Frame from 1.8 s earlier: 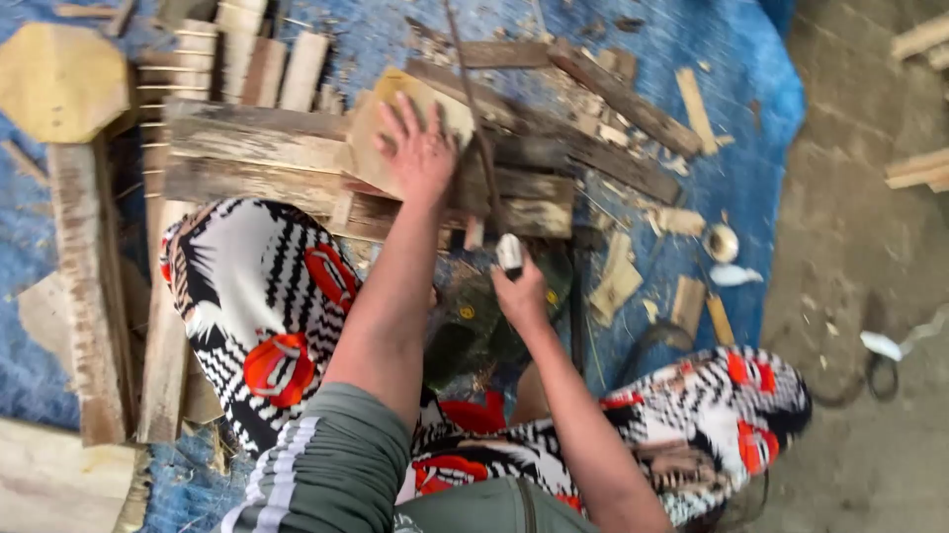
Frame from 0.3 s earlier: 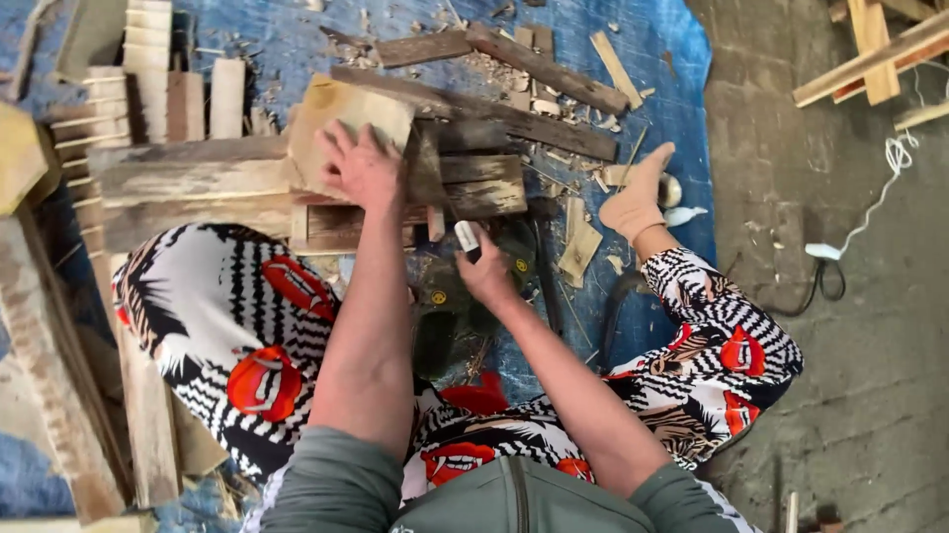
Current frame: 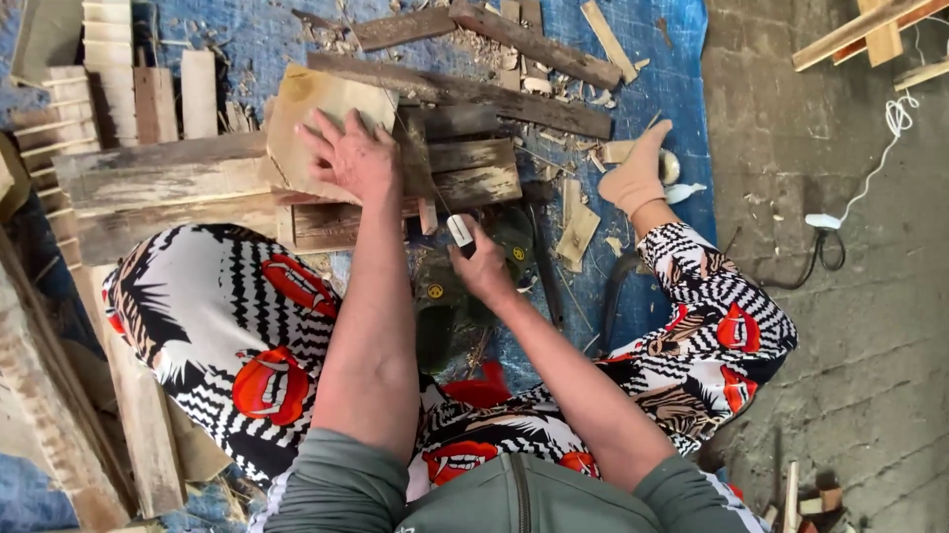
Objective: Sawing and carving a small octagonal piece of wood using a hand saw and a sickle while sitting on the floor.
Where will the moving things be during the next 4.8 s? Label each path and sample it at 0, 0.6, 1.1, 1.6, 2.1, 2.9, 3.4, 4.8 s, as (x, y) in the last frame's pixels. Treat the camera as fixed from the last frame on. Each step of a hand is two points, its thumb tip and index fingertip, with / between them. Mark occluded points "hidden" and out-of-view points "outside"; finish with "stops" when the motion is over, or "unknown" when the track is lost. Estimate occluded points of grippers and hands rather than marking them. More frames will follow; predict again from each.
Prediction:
hand saw with black and white handle: (434, 184) (413, 151) (417, 156) (405, 133) (399, 124) (427, 173) (424, 156) (402, 129)
pale partly cut polygonal wood piece: (329, 130) (334, 147) stops
left hand: (379, 130)/(358, 114) (369, 130)/(355, 122) (372, 119)/(353, 101) (376, 121)/(354, 103) (380, 121)/(345, 99) stops
right hand: (449, 248)/(458, 218) (444, 261)/(466, 234) (459, 261)/(475, 237) (445, 231)/(462, 209) (445, 226)/(454, 200) (472, 274)/(485, 249) (467, 258)/(474, 234) (445, 229)/(452, 213)

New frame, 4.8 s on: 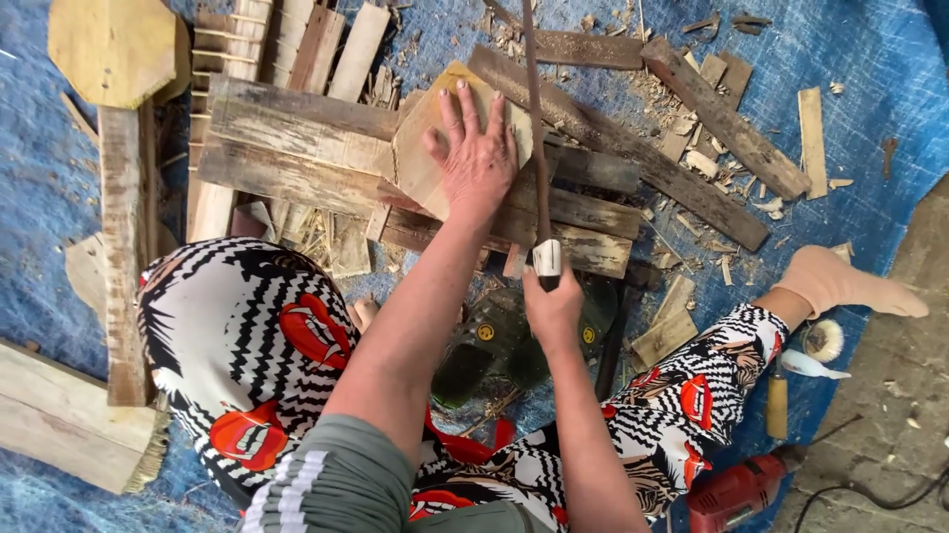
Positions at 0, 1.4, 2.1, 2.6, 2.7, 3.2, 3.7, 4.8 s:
hand saw with black and white handle: (538, 148) (539, 179) (544, 204) (544, 198) (544, 185) stops
right hand: (528, 274)/(544, 256) (527, 309)/(552, 286) (534, 329)/(551, 311) (536, 323)/(551, 307) (536, 311)/(557, 292) (537, 311)/(554, 292) (540, 316)/(552, 305) (538, 314)/(557, 298)

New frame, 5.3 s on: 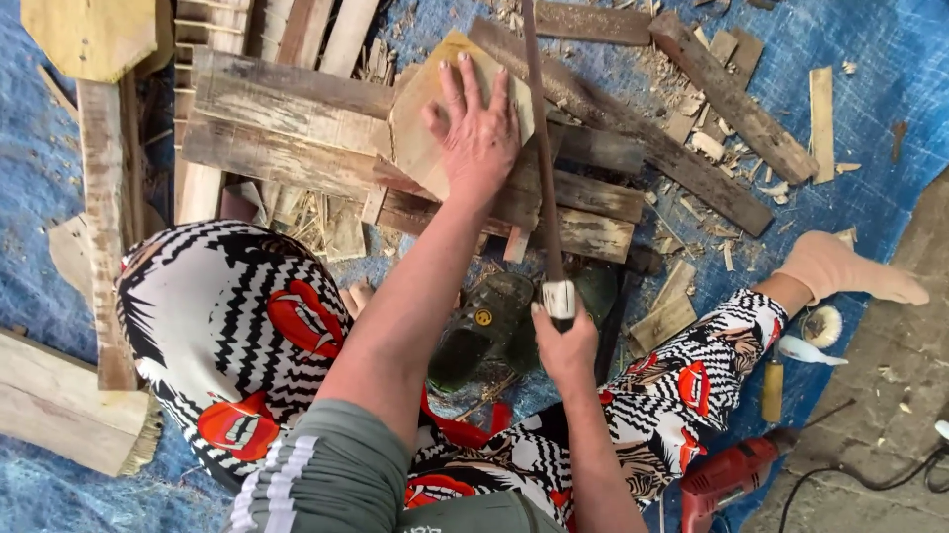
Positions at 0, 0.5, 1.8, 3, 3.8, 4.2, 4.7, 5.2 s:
hand saw with black and white handle: (547, 185) (551, 180) (554, 136) (573, 220) (566, 182) (569, 191) (568, 193) (566, 171)
pale partly cut polygonal wood piece: (460, 113) (464, 109) (467, 111) (475, 115) stops
left hand: (515, 105)/(496, 64) (517, 102)/(498, 65) (535, 115)/(522, 71) (535, 113)/(516, 69) (536, 114)/(517, 72) (539, 114)/(519, 69) stops
right hand: (538, 312)/(549, 300) (542, 306)/(555, 294) (540, 262)/(552, 256) (567, 352)/(581, 333) (560, 310)/(576, 289) (562, 316)/(576, 298) (559, 320)/(581, 298) (553, 295)/(569, 277)

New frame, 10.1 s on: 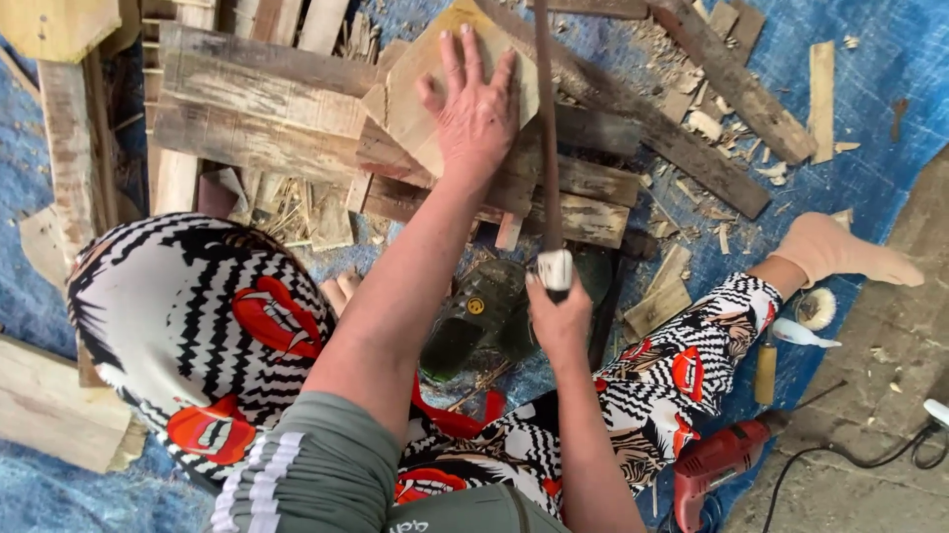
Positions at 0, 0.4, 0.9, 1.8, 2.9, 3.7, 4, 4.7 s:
hand saw with black and white handle: (549, 158) (534, 121) (530, 138) (532, 103) (533, 114) (538, 138) (535, 122) (536, 153)
left hand: (516, 83)/(507, 47) (472, 83)/(461, 41) (509, 89)/(490, 44) (510, 87)/(492, 41) (508, 88)/(491, 48) (509, 93)/(496, 50) (511, 95)/(495, 55) (512, 87)/(496, 45)
right hand: (532, 282)/(545, 271) (520, 247)/(532, 233) (516, 272)/(542, 245) (519, 229)/(535, 212) (522, 242)/(537, 231) (526, 268)/(545, 249) (523, 249)/(536, 243) (523, 278)/(539, 262)

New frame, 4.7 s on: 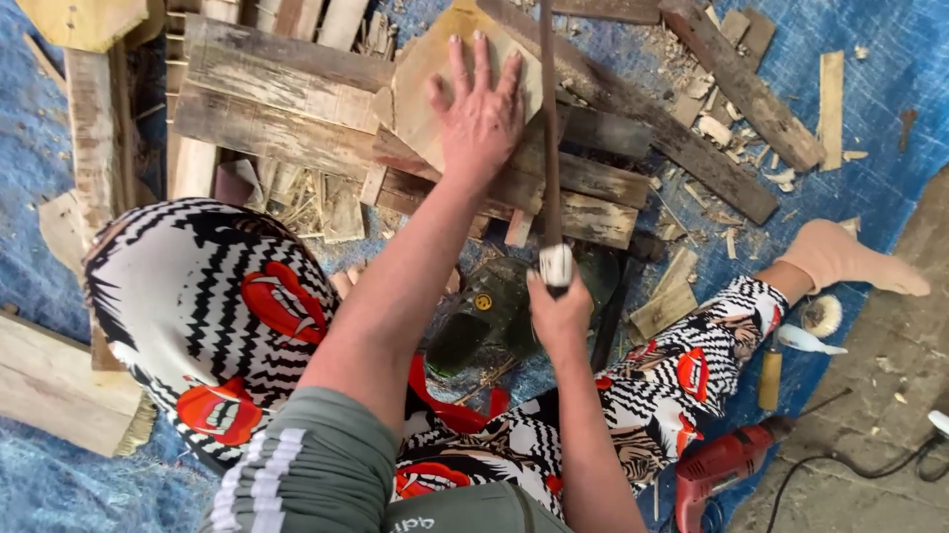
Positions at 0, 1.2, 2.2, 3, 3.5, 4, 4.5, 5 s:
hand saw with black and white handle: (550, 154) (546, 111) (550, 129) (597, 149) (606, 156) (586, 149) (579, 152) (576, 155)
pale partly cut polygonal wood piece: (467, 89) (473, 83) (466, 77) (471, 67) (478, 65) (486, 59) (482, 50) (480, 83)
left hand: (528, 89)/(513, 46) (525, 96)/(516, 52) (526, 85)/(515, 42) (526, 149)/(497, 53) (468, 178)/(481, 96) (490, 163)/(480, 105) (482, 143)/(477, 119) (570, 142)/(580, 116)
right hand: (534, 279)/(550, 263) (530, 238)/(550, 218) (534, 256)/(557, 237) (558, 277)/(562, 270) (556, 265)/(560, 266) (549, 259)/(556, 256) (543, 254)/(548, 258) (536, 263)/(543, 260)

